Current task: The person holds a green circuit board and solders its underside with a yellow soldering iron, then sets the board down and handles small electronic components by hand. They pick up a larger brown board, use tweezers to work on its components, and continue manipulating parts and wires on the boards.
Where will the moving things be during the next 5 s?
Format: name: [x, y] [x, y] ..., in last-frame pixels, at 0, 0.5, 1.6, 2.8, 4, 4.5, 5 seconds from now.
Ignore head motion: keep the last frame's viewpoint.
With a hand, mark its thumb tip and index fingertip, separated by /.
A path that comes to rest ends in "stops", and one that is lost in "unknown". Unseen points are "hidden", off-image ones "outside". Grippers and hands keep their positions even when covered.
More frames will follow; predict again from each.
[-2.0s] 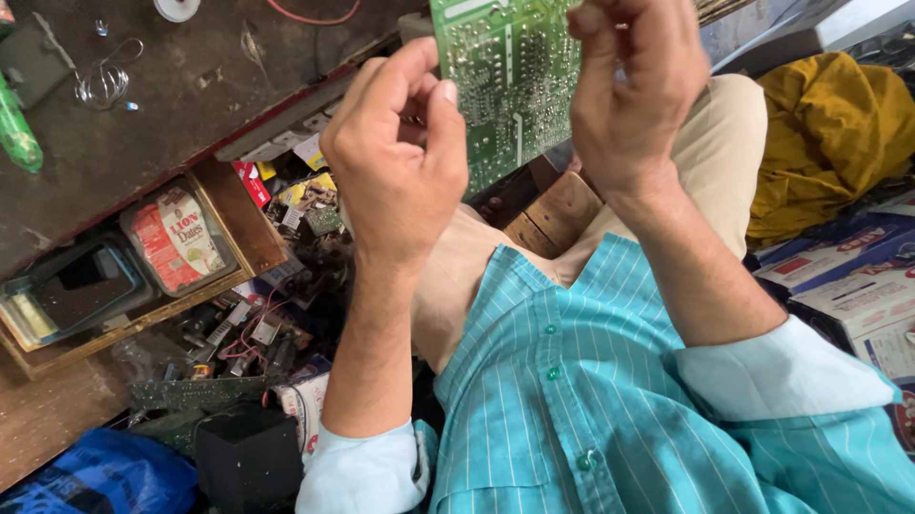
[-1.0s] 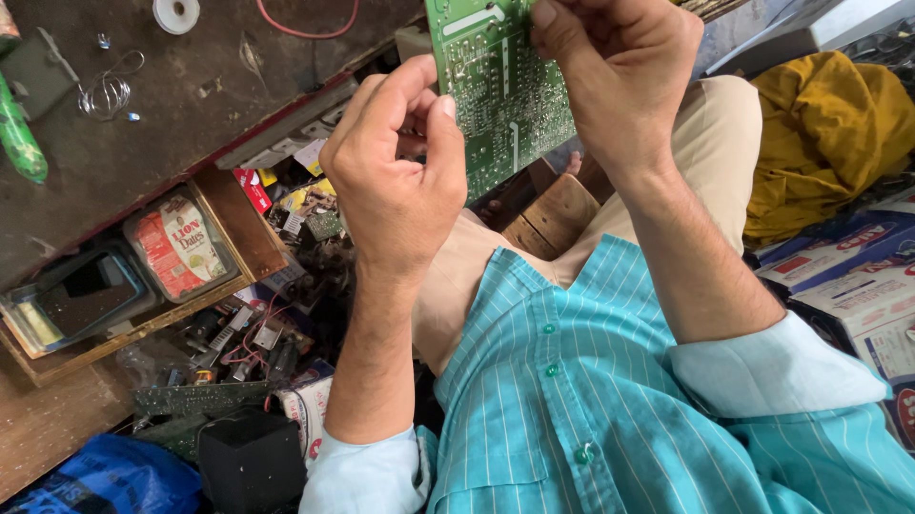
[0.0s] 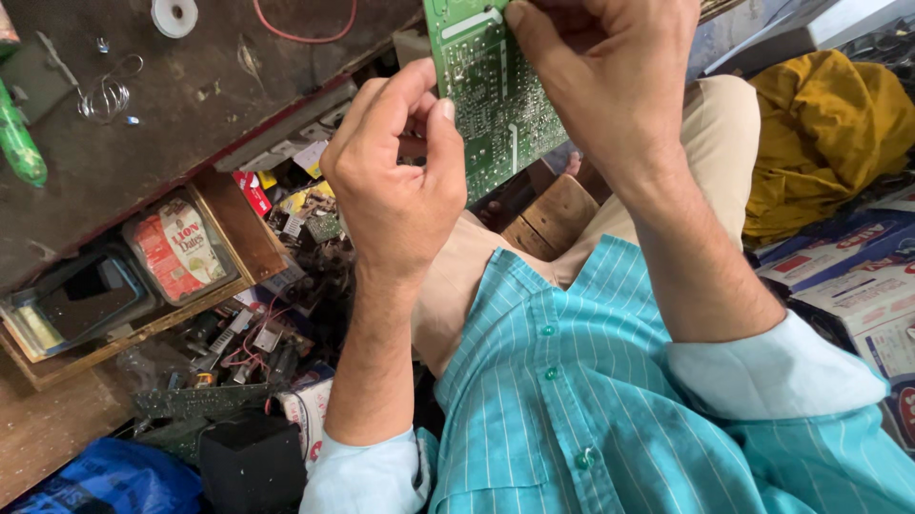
circuit board with green underside and brown top: [497, 89] [491, 85] [607, 38] [313, 122] [318, 123] [313, 121] [310, 118]
small grey resistor: hidden hidden [760, 168] [535, 124] [400, 151] [499, 149] [423, 128]
left hand: [441, 102]/[440, 65] [427, 93]/[418, 55] [429, 65]/[411, 45] [173, 203]/[103, 112] [232, 107]/[217, 117] [149, 143]/[134, 162] [263, 156]/[266, 142]
right hand: [521, 5]/[521, 5] [551, 0]/[545, 25] [747, 164]/[768, 145] [538, 130]/[529, 109] [420, 157]/[392, 127] [507, 158]/[494, 135] [439, 133]/[420, 104]

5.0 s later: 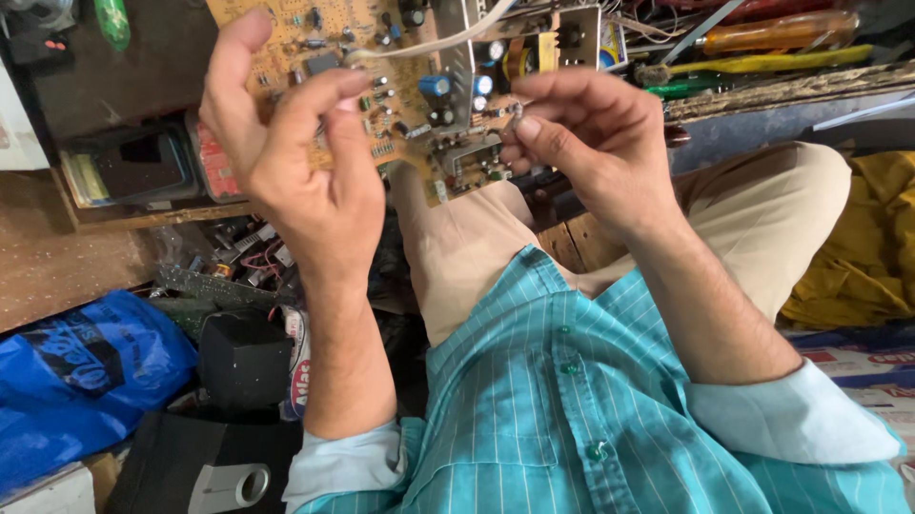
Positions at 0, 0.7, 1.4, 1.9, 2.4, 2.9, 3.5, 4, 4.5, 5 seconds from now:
circuit board with green underside and brown top: [407, 71] [437, 66] [438, 61] [412, 79] [393, 83] [404, 84] [413, 84] [408, 79] [425, 84] [413, 69]
metal tweezers: [701, 31] [701, 31] [701, 31] [701, 31] hidden hidden [543, 83] [530, 82] [609, 65] [753, 65]
small grey resistor: [518, 114] [482, 126] hidden hidden [367, 131] [378, 133] [424, 120] [428, 120] hidden hidden
left hand: [348, 96]/[356, 83] [481, 165]/[466, 115] [475, 141]/[460, 99] [420, 157]/[389, 109] [386, 159]/[353, 120] [402, 161]/[366, 114] [444, 145]/[410, 99] [452, 149]/[415, 101] [441, 149]/[390, 82] [403, 132]/[346, 80]
right hand: [532, 126]/[523, 87] [503, 133]/[531, 90] [492, 114]/[469, 115] [686, 130]/[674, 119] unknown

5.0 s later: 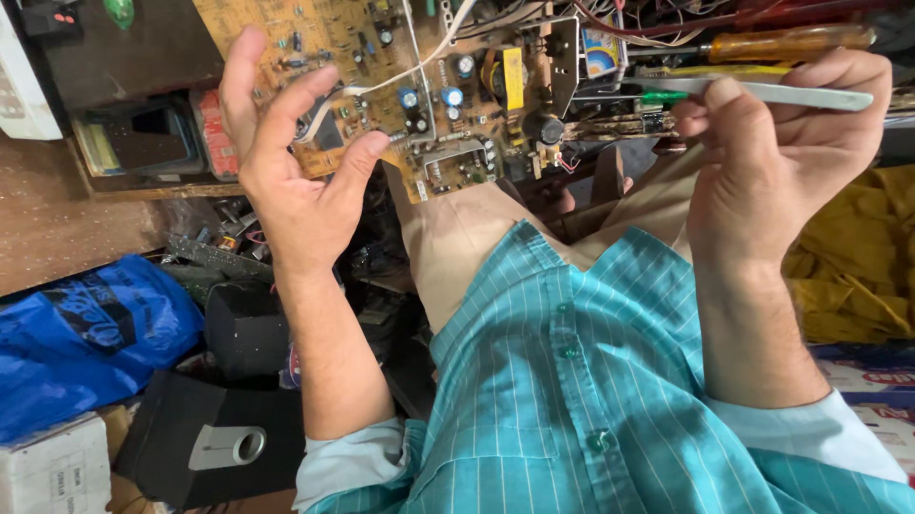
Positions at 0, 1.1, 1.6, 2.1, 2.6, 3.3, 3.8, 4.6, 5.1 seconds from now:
circuit board with green underside and brown top: [400, 71] [403, 66] [406, 67] [411, 65] [414, 62] [417, 66] [410, 65] [396, 55] [392, 50]
metal tweezers: [751, 93] [643, 58] [549, 88] [544, 74] [552, 69] [621, 73] [636, 33] [594, 15] [585, 21]
left hand: [389, 134]/[331, 82] [414, 139]/[374, 98] [440, 153]/[415, 88] [449, 140]/[423, 98] [454, 136]/[426, 95] [452, 136]/[413, 74] [435, 135]/[377, 52] [437, 137]/[370, 50] [433, 142]/[368, 65]
right hand: [727, 89]/[795, 88] [598, 55]/[692, 35] [535, 84]/[623, 49] [531, 69]/[614, 35] [538, 64]/[626, 29] [603, 64]/[688, 57] [597, 25]/[680, 30] [556, 10]/outside [550, 35]/[622, 33]

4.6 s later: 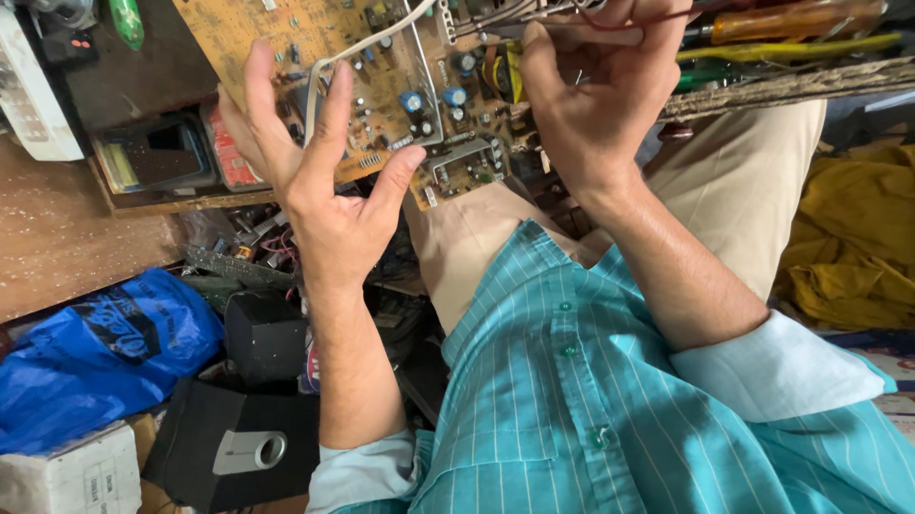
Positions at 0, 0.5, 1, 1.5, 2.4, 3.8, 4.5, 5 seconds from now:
circuit board with green underside and brown top: [379, 79] [376, 73] [375, 75] [372, 70] [373, 68] [374, 70] [375, 75] [405, 71]
metal tweezers: [565, 33] [557, 45] [559, 50] [551, 43] [557, 35] [553, 43] [548, 45] [537, 38]
left hand: [425, 154]/[352, 76] [423, 159]/[352, 90] [420, 156]/[344, 80] [425, 155]/[350, 81] [436, 154]/[358, 74] [434, 162]/[357, 89] [434, 160]/[354, 87] [411, 117]/[370, 72]
right hand: [535, 25]/[608, 12] [532, 49]/[603, 43] [530, 48]/[602, 43] [523, 36]/[594, 35] [528, 28]/[598, 25] [523, 38]/[593, 36] [515, 38]/[583, 44] [511, 29]/[553, 25]

